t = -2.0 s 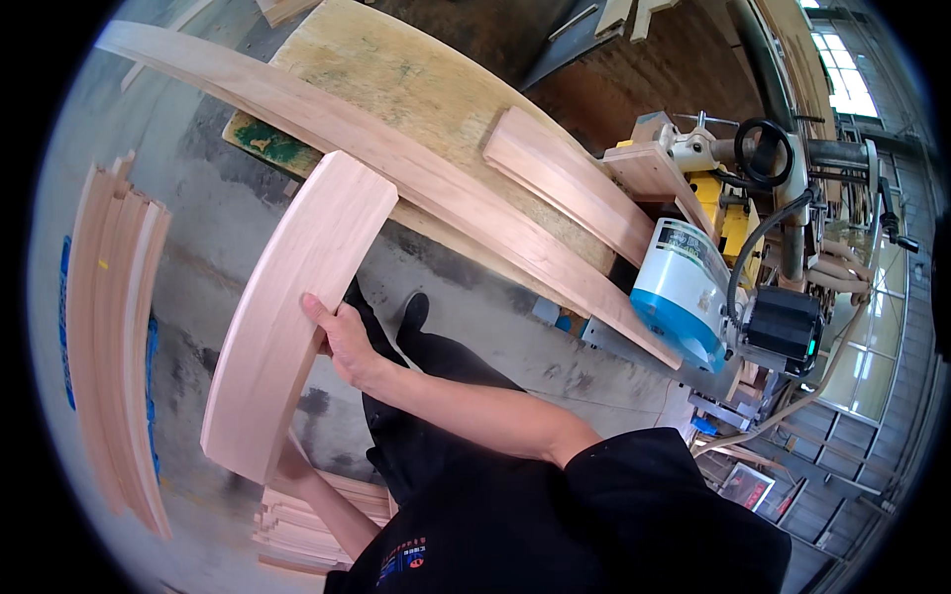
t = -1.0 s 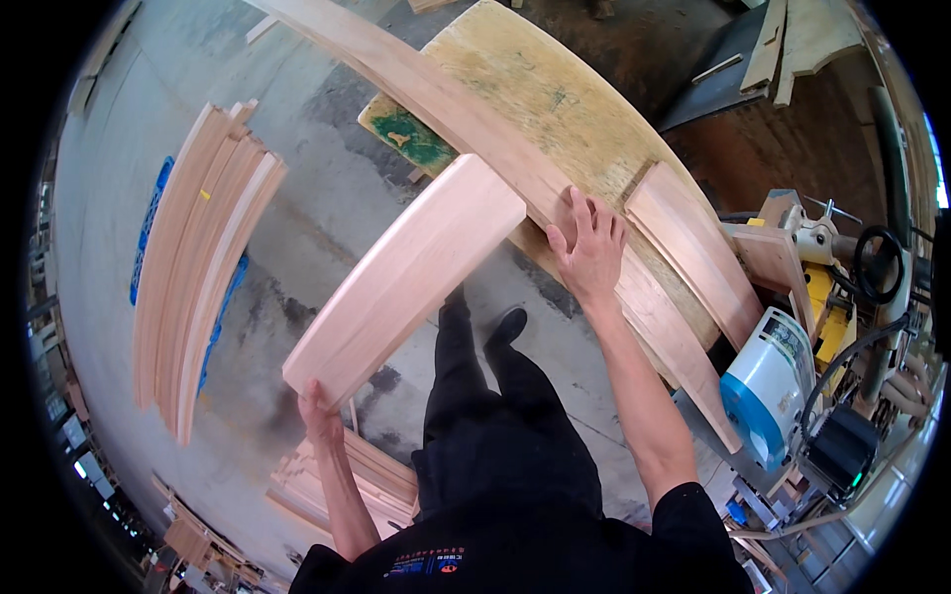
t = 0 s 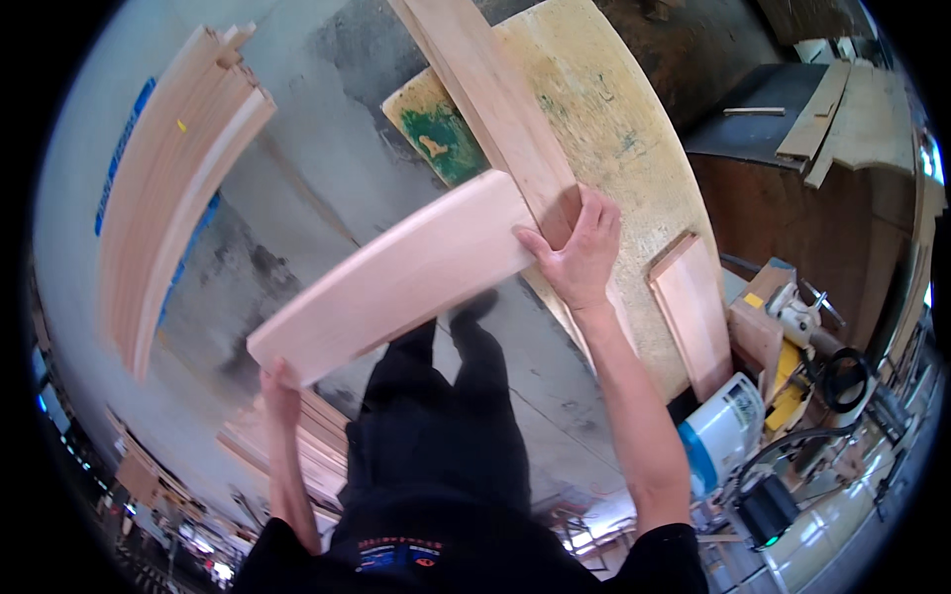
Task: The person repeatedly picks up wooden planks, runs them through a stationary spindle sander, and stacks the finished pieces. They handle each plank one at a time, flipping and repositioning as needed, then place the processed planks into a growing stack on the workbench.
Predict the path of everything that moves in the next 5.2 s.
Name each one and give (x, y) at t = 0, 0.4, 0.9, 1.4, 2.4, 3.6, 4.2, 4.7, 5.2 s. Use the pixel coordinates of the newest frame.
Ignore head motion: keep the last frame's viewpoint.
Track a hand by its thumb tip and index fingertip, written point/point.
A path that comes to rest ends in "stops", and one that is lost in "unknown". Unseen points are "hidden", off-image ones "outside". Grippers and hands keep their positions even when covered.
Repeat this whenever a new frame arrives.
short wooden plank with clipped corners: (398, 279) (398, 279) (388, 272) (390, 274) (385, 271) (591, 285) (516, 277) (655, 254) (672, 247)
long wooden rail: (528, 156) (532, 156) (534, 163) (541, 177) (533, 174) (526, 187) (526, 187) (526, 187) (510, 202)
left hand: (279, 359)/(277, 343) (279, 358)/(279, 343) (277, 351)/(276, 337) (279, 351)/(276, 338) (271, 347)/(275, 335) (400, 140)/(401, 161) (378, 61)/(373, 66) (595, 88)/(552, 84) (497, 146)/(500, 83)
right hand: (521, 231)/(581, 187) (527, 226)/(579, 188) (555, 213)/(575, 187) (560, 210)/(575, 186) (530, 224)/(575, 184) (708, 337)/(721, 322) (709, 327)/(699, 306) (714, 331)/(713, 331) (610, 424)/(654, 393)

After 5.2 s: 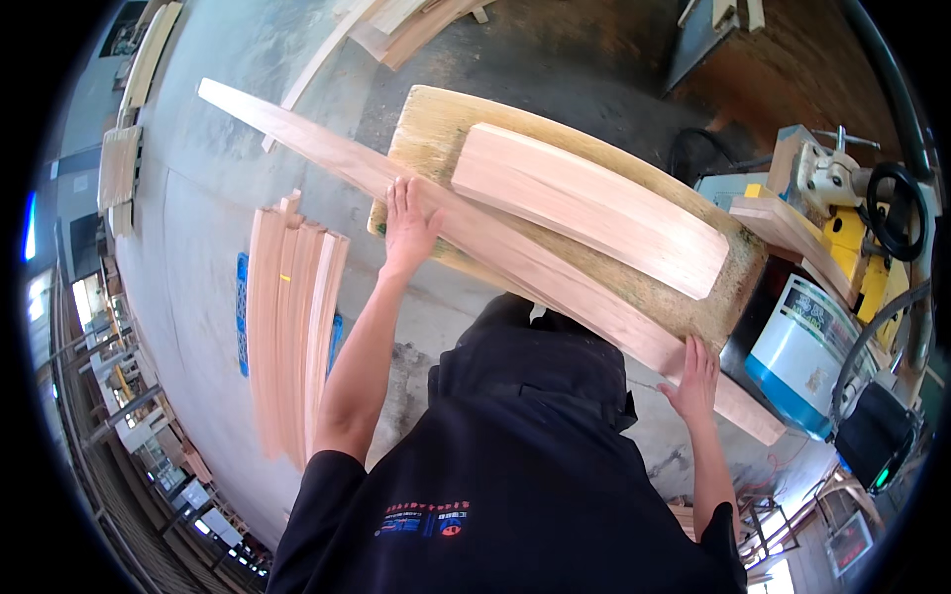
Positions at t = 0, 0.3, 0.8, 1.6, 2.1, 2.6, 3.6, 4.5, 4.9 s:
long wooden rail: (483, 238) (471, 231) (459, 230) (490, 307) (454, 373) (436, 373) (419, 325) (419, 264) (433, 263)
left hand: (439, 213)/(412, 179) (443, 214)/(412, 179) (489, 299)/(460, 285) (554, 419)/(530, 394) (515, 473)/(478, 469) (491, 505)/(460, 499) (490, 490)/(460, 486) (430, 491)/(405, 482) (454, 493)/(426, 485)
right hand: (666, 383)/(695, 338) (668, 391)/(692, 353) (630, 437)/(659, 418) (557, 399)/(569, 393) (481, 414)/(489, 409) (481, 457)/(488, 456) (612, 405)/(614, 406) (580, 347)/(586, 340) (637, 319)/(645, 306)

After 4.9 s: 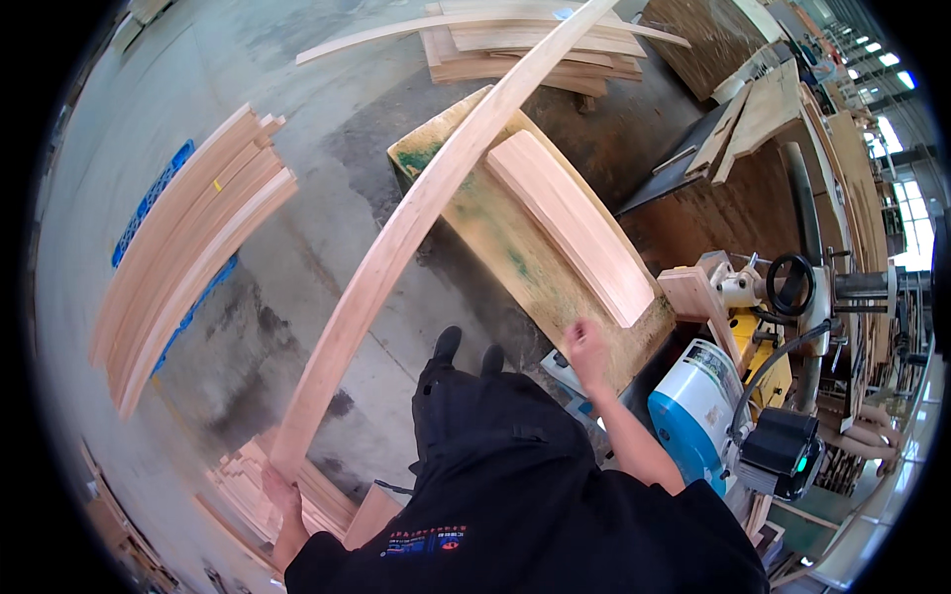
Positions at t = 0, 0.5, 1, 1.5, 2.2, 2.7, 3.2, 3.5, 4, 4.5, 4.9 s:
short wooden plank with clipped corners: (574, 223) (564, 231) (540, 292) (558, 400) (626, 564) (673, 546) (712, 527) (718, 530) (703, 538) (719, 542) (719, 542)
long wooden rail: (416, 215) (438, 199) (591, 176) (591, 176) (591, 176) (591, 176) hidden hidden hidden hidden hidden
orange air blow gun: hidden hidden hidden hidden hidden hidden hidden hidden hidden (722, 571) (741, 556)
left hand: (293, 485)/(265, 460) (333, 414)/(306, 383) (529, 319)/(519, 322) (540, 354)/(544, 357) (633, 531)/(626, 531) (671, 534)/(667, 528) (703, 498)/(711, 481) (706, 511)/(710, 498) (718, 515)/(723, 504) (744, 464)/(754, 455) (725, 478)/(725, 470)
right hand: (572, 330)/(579, 324) (603, 300)/(632, 282) (557, 390)/(561, 392) (575, 473)/(576, 471) outside (639, 586)/(633, 582) (701, 545)/(709, 548) (714, 541)/(722, 541) (694, 550)/(694, 546) (718, 566)/(717, 567) (733, 558)/(738, 557)

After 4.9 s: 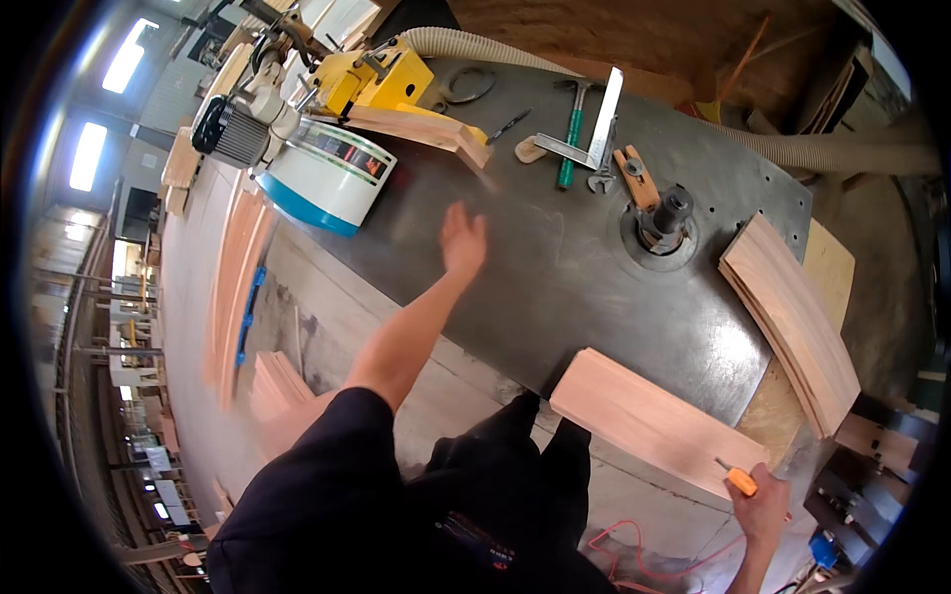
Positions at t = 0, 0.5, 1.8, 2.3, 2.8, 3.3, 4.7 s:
short wooden plank with dark streaks: (795, 315) (795, 315) (795, 315) (798, 333) (787, 344) (723, 410) (521, 338)
orange air blow gun: (740, 480) (787, 549) (737, 448) (750, 467) (750, 467) hidden hidden
left hand: (483, 220)/(462, 203) (509, 327)/(507, 303) (544, 348)/(542, 331) (702, 247)/(692, 207) (701, 263)/(680, 235) (586, 313)/(578, 284) (390, 297)/(395, 302)
right hand: (733, 487)/(754, 486) (779, 545)/(786, 555) (725, 453)/(735, 444) (782, 474)/(791, 468) (831, 426)/(834, 415) (785, 491)/(801, 477) (713, 360)/(658, 362)

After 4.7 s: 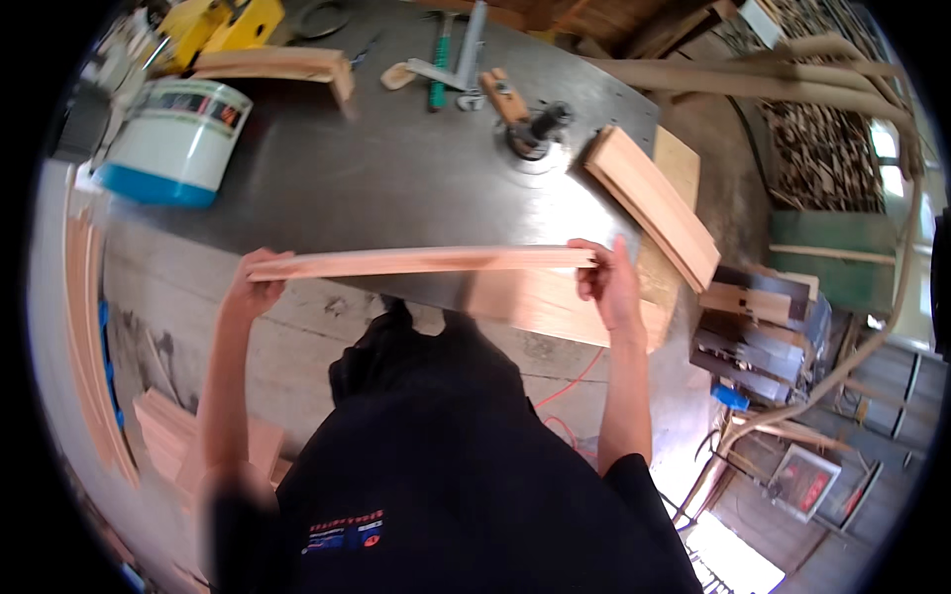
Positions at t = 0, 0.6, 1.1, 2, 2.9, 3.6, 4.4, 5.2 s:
short wooden plank with dark streaks: (423, 261) (419, 267) (431, 245) (594, 174) (426, 227) (396, 200) (342, 138) (316, 131)
left hand: (275, 257)/(281, 261) (269, 265)/(288, 260) (262, 287)/(258, 243) (341, 278)/(323, 255) (300, 205)/(315, 199) (322, 228)/(303, 233) (301, 151)/(268, 157) (377, 163)/(396, 171)
right hand: (622, 238)/(572, 248) (576, 258)/(564, 250) (613, 258)/(604, 231) (746, 150)/(729, 123) (380, 230)/(389, 219) (528, 216)/(550, 215) (420, 175)/(453, 183) (387, 159)/(418, 170)

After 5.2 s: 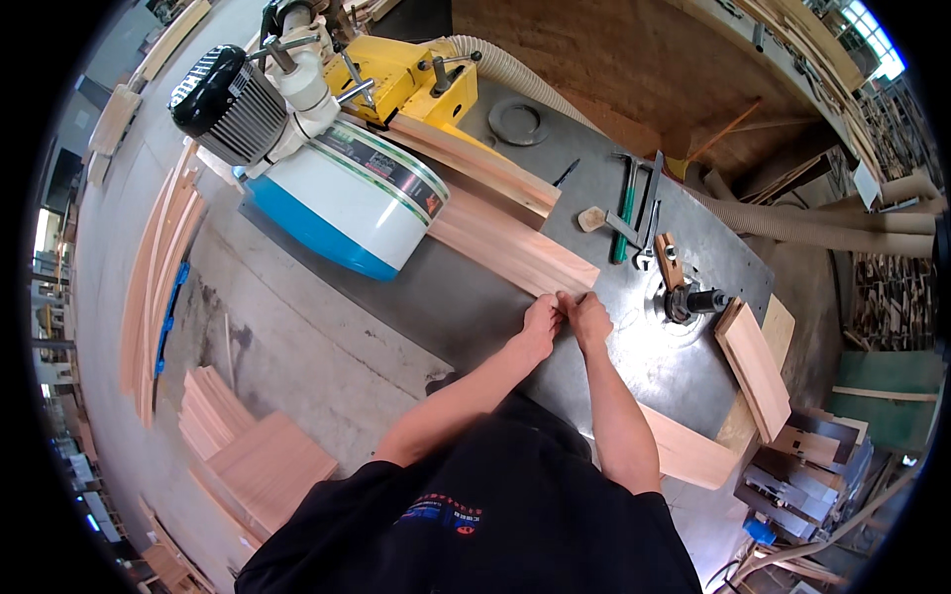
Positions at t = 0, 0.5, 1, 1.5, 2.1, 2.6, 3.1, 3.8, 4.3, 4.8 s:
short wooden plank with dark streaks: (498, 241) (493, 242) (483, 236) (485, 232) (477, 231) (465, 217) (465, 217) (465, 217) (465, 217) hidden
short wooden plank with notched end: (755, 368) (755, 368) (755, 368) (755, 368) (755, 368) (755, 368) (758, 375) (706, 389) (681, 387) (671, 352)
metal try square: (645, 215) (645, 215) (639, 193) (634, 173) (546, 175) stops
left hand: (552, 293)/(562, 301) (540, 289)/(546, 293) (530, 278)/(541, 283) (525, 274)/(530, 276) (504, 258)/(505, 267) (643, 368)/(648, 366) (719, 335)/(713, 321) (660, 392)/(660, 370) (616, 386)/(614, 355) (476, 321)/(491, 318)
right hand: (563, 293)/(583, 308) (604, 286)/(613, 284) (617, 240)/(624, 226) (631, 189)/(628, 183) (629, 328)/(625, 324) (651, 457)/(649, 451) (641, 496)/(639, 492) (733, 416)/(724, 394) (735, 407)/(721, 398) (700, 376)/(686, 342)

